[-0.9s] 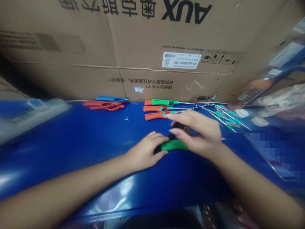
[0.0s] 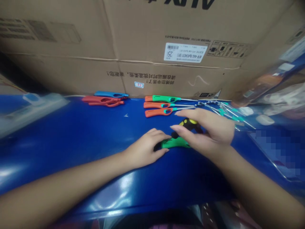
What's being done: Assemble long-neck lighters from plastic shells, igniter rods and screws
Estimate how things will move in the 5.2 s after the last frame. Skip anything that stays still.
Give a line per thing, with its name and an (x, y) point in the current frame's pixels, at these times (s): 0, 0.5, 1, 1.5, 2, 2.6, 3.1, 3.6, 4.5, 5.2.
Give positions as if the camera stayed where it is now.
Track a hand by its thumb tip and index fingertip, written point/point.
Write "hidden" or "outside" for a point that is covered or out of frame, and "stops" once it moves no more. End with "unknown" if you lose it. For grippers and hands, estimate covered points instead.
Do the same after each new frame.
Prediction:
green long-neck lighter: (180, 142) (180, 142) (181, 142) (181, 142) (172, 144) (181, 142) (180, 142) (181, 142) (182, 143) (171, 135)
black and yellow screwdriver: (180, 129) (174, 128) (173, 126) (176, 128) (177, 132) (174, 127) (175, 127) (175, 127) (176, 126) (220, 111)
left hand: (169, 150)/(174, 141) (168, 150)/(174, 142) (169, 150)/(174, 141) (169, 150)/(172, 143) (169, 150)/(170, 144) (169, 150)/(172, 142) (169, 150)/(173, 142) (169, 150)/(173, 142) (169, 150)/(173, 143) (150, 140)/(155, 139)
right hand: (174, 125)/(171, 115) (177, 124)/(166, 109) (183, 122)/(165, 108) (176, 125)/(170, 118) (170, 135)/(166, 123) (177, 128)/(164, 113) (173, 127)/(164, 110) (181, 126)/(166, 109) (171, 125)/(165, 112) (214, 112)/(219, 110)

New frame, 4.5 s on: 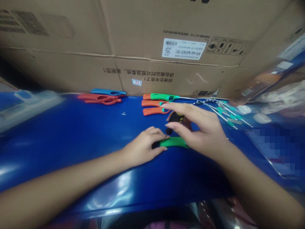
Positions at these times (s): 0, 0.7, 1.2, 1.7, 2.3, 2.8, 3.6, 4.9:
green long-neck lighter: (179, 142) (168, 134) (166, 104) (166, 100) (164, 101) stops
black and yellow screwdriver: (173, 124) (218, 109) (206, 120) (205, 119) (205, 119) (206, 120) (210, 124) (210, 124)
red lighter shell half: (95, 97) (95, 97) (95, 97) (95, 97) (95, 97) (100, 98) (152, 148) (152, 135)
red lighter shell half: (95, 96) (95, 96) (95, 96) (95, 96) (95, 96) (100, 97) (152, 150) (161, 141)
left hand: (167, 149)/(171, 142) (147, 139)/(153, 138) (148, 107)/(151, 105) (150, 103)/(152, 98) (136, 102)/(137, 97) (102, 103)/(103, 102) (157, 154)/(161, 147) (148, 141)/(152, 126)
right hand: (168, 124)/(162, 110) (212, 110)/(217, 108) (208, 128)/(204, 125) (204, 123)/(203, 124) (202, 122)/(203, 124) (185, 115)/(185, 117) (165, 152)/(163, 153) (175, 131)/(178, 136)

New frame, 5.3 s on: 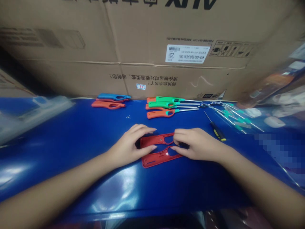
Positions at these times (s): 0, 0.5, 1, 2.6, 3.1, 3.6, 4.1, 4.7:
red lighter shell half: (157, 139) (158, 138) (157, 133) (153, 133) stops
red lighter shell half: (161, 158) (160, 151) (158, 148) (161, 145) (152, 146) (156, 146) stops
metal igniter rod with wires: hidden hidden hidden (229, 102) (187, 124) (177, 134) (174, 138) (176, 135)
left hand: (154, 147)/(157, 132) (152, 148)/(157, 143) (151, 144)/(159, 137) (150, 150)/(154, 145) (139, 150)/(144, 145) (150, 147)/(154, 136) (149, 149)/(152, 143) (147, 148)/(150, 143)
right hand: (174, 149)/(180, 147) (174, 147)/(172, 145) (174, 142)/(173, 140) (223, 103)/(223, 101) (187, 127)/(185, 126) (177, 138)/(172, 137) (176, 140)/(170, 138) (177, 139)/(174, 137)

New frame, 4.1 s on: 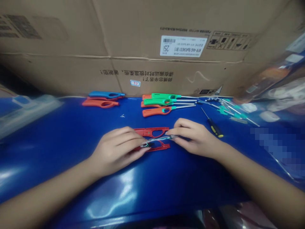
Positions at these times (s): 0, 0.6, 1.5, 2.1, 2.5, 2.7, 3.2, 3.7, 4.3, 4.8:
metal igniter rod with wires: (171, 137) (173, 134) (169, 146) (169, 145) (169, 143) (169, 143) (168, 144) stops
left hand: (144, 149)/(148, 143) (142, 148)/(145, 144) (144, 143)/(143, 144) (146, 147)/(144, 146) stops
right hand: (173, 139)/(167, 137) (173, 138)/(171, 136) (173, 147)/(168, 149) (173, 146)/(170, 147) (170, 144)/(168, 145) (167, 145)/(168, 146) (167, 144)/(168, 147) (167, 144)/(169, 147) (167, 152)/(161, 150) (165, 150)/(161, 150)

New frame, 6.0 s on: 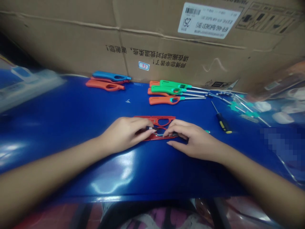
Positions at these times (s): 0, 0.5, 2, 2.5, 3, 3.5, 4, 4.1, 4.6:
left hand: (152, 132)/(152, 130) (152, 132)/(153, 129) (152, 135)/(153, 133) (152, 133)/(152, 134) (152, 136)/(153, 135) stops

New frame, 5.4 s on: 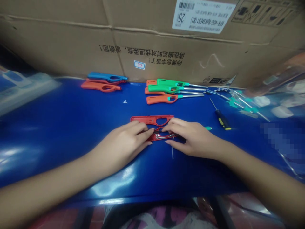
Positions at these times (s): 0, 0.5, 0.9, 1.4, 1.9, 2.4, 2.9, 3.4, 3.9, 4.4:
left hand: (151, 142)/(154, 134) (152, 142)/(154, 135) (152, 141)/(159, 133) (151, 140)/(162, 137) (151, 139)/(159, 138) (151, 139)/(160, 139) (150, 140)/(161, 140) (150, 140)/(161, 140) (151, 140)/(161, 140) (151, 141)/(160, 137)
right hand: (168, 143)/(162, 133) (169, 144)/(163, 134) (169, 143)/(162, 138) (170, 143)/(161, 138) (169, 145)/(161, 138) (170, 145)/(161, 139) (169, 145)/(161, 139) (169, 144)/(161, 140) (170, 144)/(163, 139) (171, 142)/(168, 140)

